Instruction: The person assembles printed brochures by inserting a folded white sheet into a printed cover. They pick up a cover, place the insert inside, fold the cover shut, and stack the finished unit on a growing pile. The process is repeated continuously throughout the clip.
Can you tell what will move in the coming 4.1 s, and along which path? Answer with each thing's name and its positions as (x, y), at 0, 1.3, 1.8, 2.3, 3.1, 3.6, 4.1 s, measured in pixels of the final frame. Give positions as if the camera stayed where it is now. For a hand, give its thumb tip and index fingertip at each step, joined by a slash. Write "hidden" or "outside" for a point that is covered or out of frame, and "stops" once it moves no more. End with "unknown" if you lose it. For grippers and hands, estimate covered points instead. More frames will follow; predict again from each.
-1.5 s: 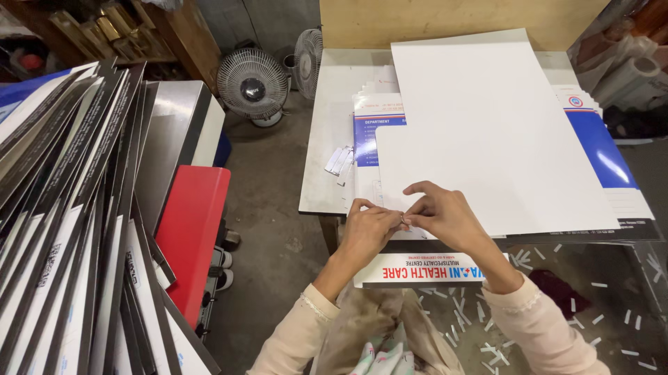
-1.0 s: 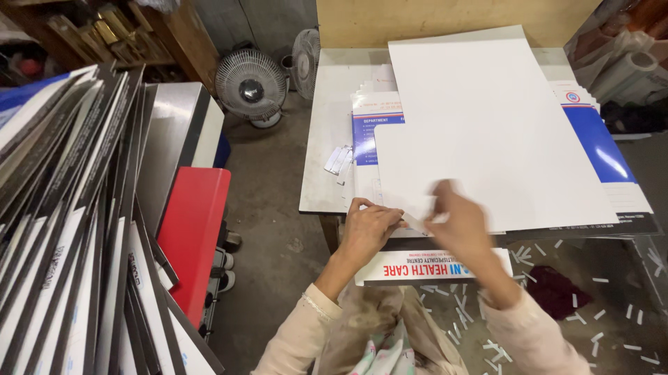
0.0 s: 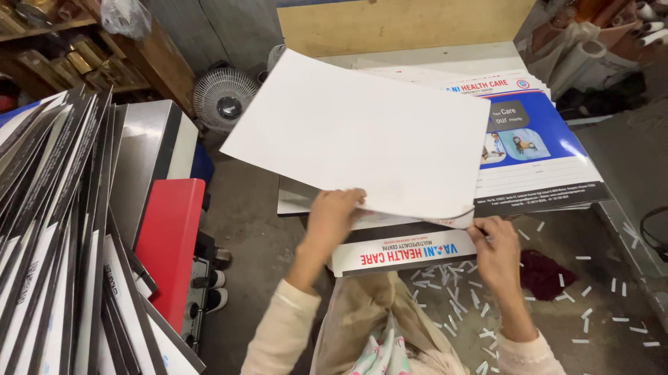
printed health care folder with white inside: (365, 144) (340, 137) (384, 151) (189, 115) outside (17, 123) (17, 123)
printed health care folder with white inside: (517, 151) (517, 151) (517, 151) (517, 151) (517, 151) (421, 179) (419, 136)
left hand: (367, 213)/(364, 194) (423, 231)/(419, 189) (420, 239)/(421, 207) (166, 232)/(187, 205) (190, 334)/(168, 294) (360, 306)/(347, 241) (407, 285)/(378, 222)
right hand: (470, 228)/(471, 224) (429, 239)/(448, 186) (468, 222)/(463, 223) (258, 231)/(226, 195) (15, 245)/outside (409, 298)/(386, 238) (439, 194)/(440, 189)

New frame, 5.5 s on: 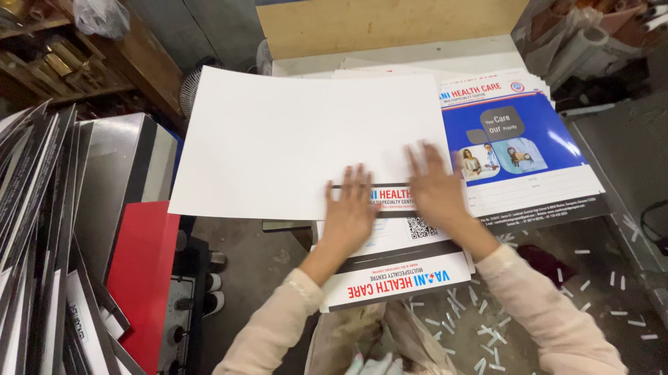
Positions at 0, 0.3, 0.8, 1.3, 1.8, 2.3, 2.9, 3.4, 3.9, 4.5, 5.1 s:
printed health care folder with white inside: (318, 146) (330, 149) (421, 155) (445, 136) (446, 127) (434, 141) stops
left hand: (378, 205)/(368, 173) (345, 214)/(325, 179) (341, 172)/(341, 170) (373, 229)/(368, 212) (367, 222)/(361, 174) (372, 232)/(379, 222) (373, 235)/(377, 218) (369, 238)/(376, 230) stops
right hand: (412, 181)/(410, 151) (454, 201)/(467, 179) (444, 302)/(435, 295) (375, 223)/(373, 219) (383, 217)/(383, 202) (396, 226)/(399, 215) (374, 228)/(374, 190) (375, 229)/(366, 200) (376, 228)/(373, 203) stops

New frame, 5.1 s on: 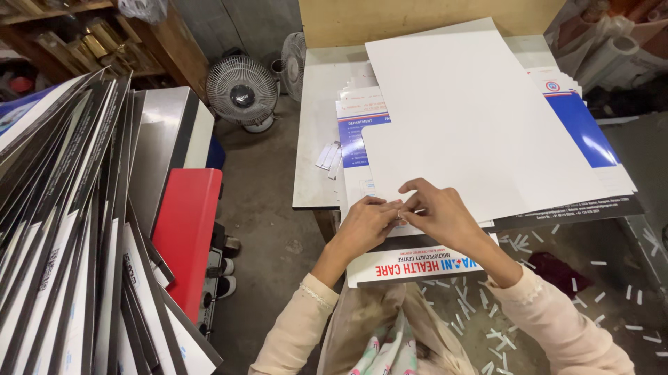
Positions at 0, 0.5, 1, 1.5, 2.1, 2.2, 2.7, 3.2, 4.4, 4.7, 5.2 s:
printed health care folder with white inside: (470, 127) (471, 127) (474, 130) (468, 130) (467, 129) (469, 129) (465, 133) (465, 129) (464, 132) (465, 126) (371, 142)
left hand: (396, 222)/(400, 213) (395, 222)/(403, 206) (406, 223)/(411, 209) (396, 227)/(406, 212) (398, 227)/(408, 209) (396, 229)/(409, 211) (406, 226)/(408, 213) (399, 228)/(406, 214) (406, 228)/(408, 216) (407, 217)/(403, 208) (443, 257)/(439, 249)
right hand: (403, 214)/(403, 192) (408, 217)/(405, 199) (416, 221)/(423, 203) (405, 219)/(410, 199) (406, 218)/(413, 200) (404, 222)/(406, 205) (481, 218)/(488, 207) (409, 219)/(409, 214) (566, 237)/(582, 227) (439, 240)/(449, 221) (472, 240)/(479, 225)

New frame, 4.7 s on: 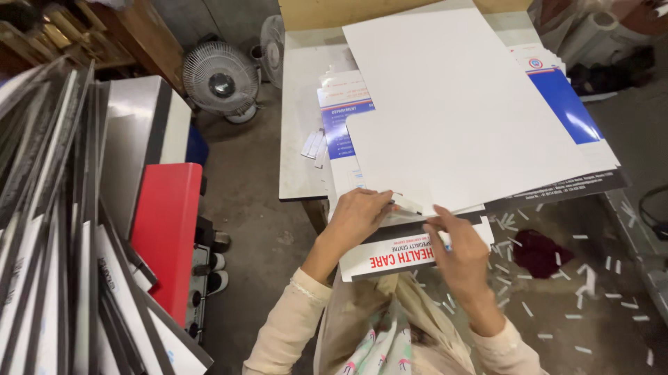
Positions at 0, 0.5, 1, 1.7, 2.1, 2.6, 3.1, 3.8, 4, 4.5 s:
printed health care folder with white inside: (451, 112) (361, 131) (334, 126) (340, 128) (342, 125) (379, 151) (373, 164) outside outside outside
left hand: (396, 207)/(392, 198) (433, 245)/(429, 238) (362, 179)/(339, 166) (361, 180)/(351, 155) (407, 192)/(411, 162) (391, 221)/(383, 179) (403, 259)/(410, 210) outside/(28, 236) outside (189, 360)/(165, 302)
right hand: (429, 228)/(438, 209) (461, 227)/(468, 212) (459, 209)/(468, 196) (413, 233)/(452, 177) (486, 181)/(494, 122) (419, 268)/(426, 228) (434, 252)/(411, 244) (158, 216)/(96, 193) outside outside

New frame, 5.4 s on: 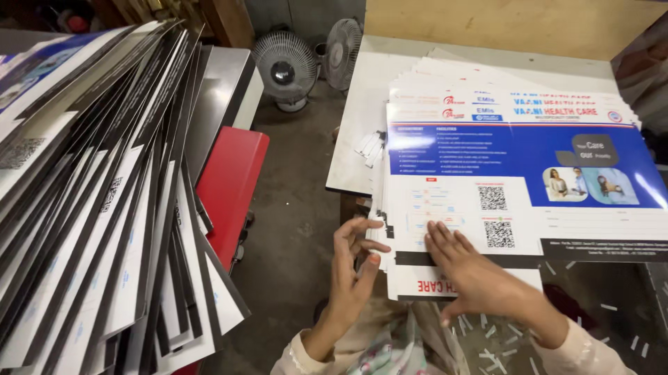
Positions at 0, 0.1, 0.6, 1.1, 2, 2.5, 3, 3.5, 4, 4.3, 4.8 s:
printed health care folder with white inside: (517, 182) (526, 185) (589, 95) (421, 124) (415, 132) (558, 160) (559, 140) (560, 135) (546, 138) stops
left hand: (375, 253)/(361, 222) (375, 254)/(364, 226) (527, 183)/(555, 136) (431, 211)/(452, 195) (429, 182)/(415, 150) (464, 121)/(457, 108) (441, 219)/(445, 204) (437, 215)/(437, 180) (443, 217)/(448, 209) (447, 225)/(453, 213) (445, 227)/(450, 220)
right hand: (442, 311)/(429, 234) (443, 300)/(430, 243) outside (525, 237)/(542, 225) (541, 194)/(566, 171) (535, 296)/(530, 291) (452, 218)/(447, 213) (456, 219)/(459, 203) (478, 221)/(484, 201) (464, 215)/(475, 188) (461, 217)/(462, 189)

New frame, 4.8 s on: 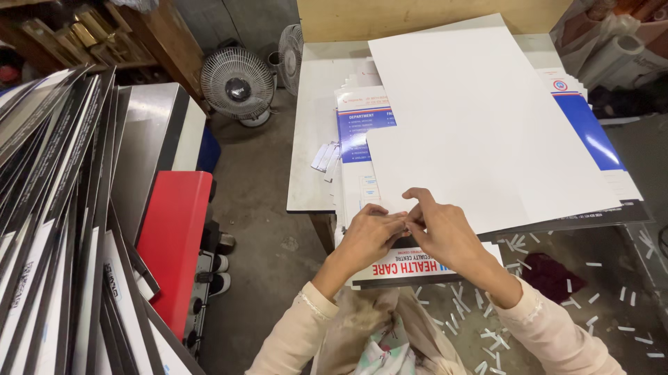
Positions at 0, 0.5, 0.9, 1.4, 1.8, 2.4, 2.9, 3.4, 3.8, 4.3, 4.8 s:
printed health care folder with white inside: (476, 130) (477, 135) (466, 147) (379, 149) (361, 155) (362, 153) (368, 153) (447, 100) outside outside outside
left hand: (402, 235)/(406, 226) (403, 234)/(407, 223) (399, 230)/(400, 224) (393, 241)/(400, 218) (380, 208)/(368, 180) (375, 207)/(374, 179) (390, 239)/(366, 187) (403, 140)/(401, 122) outside outside/(51, 320) outside/(218, 335)
right hand: (413, 224)/(409, 195) (413, 226)/(417, 197) (503, 242)/(504, 229) (483, 240)/(484, 236) (490, 235)/(495, 237) (441, 256)/(478, 198) (456, 265)/(463, 223) (476, 224)/(563, 176) (116, 187)/(57, 158) (8, 242)/outside (294, 201)/(234, 191)

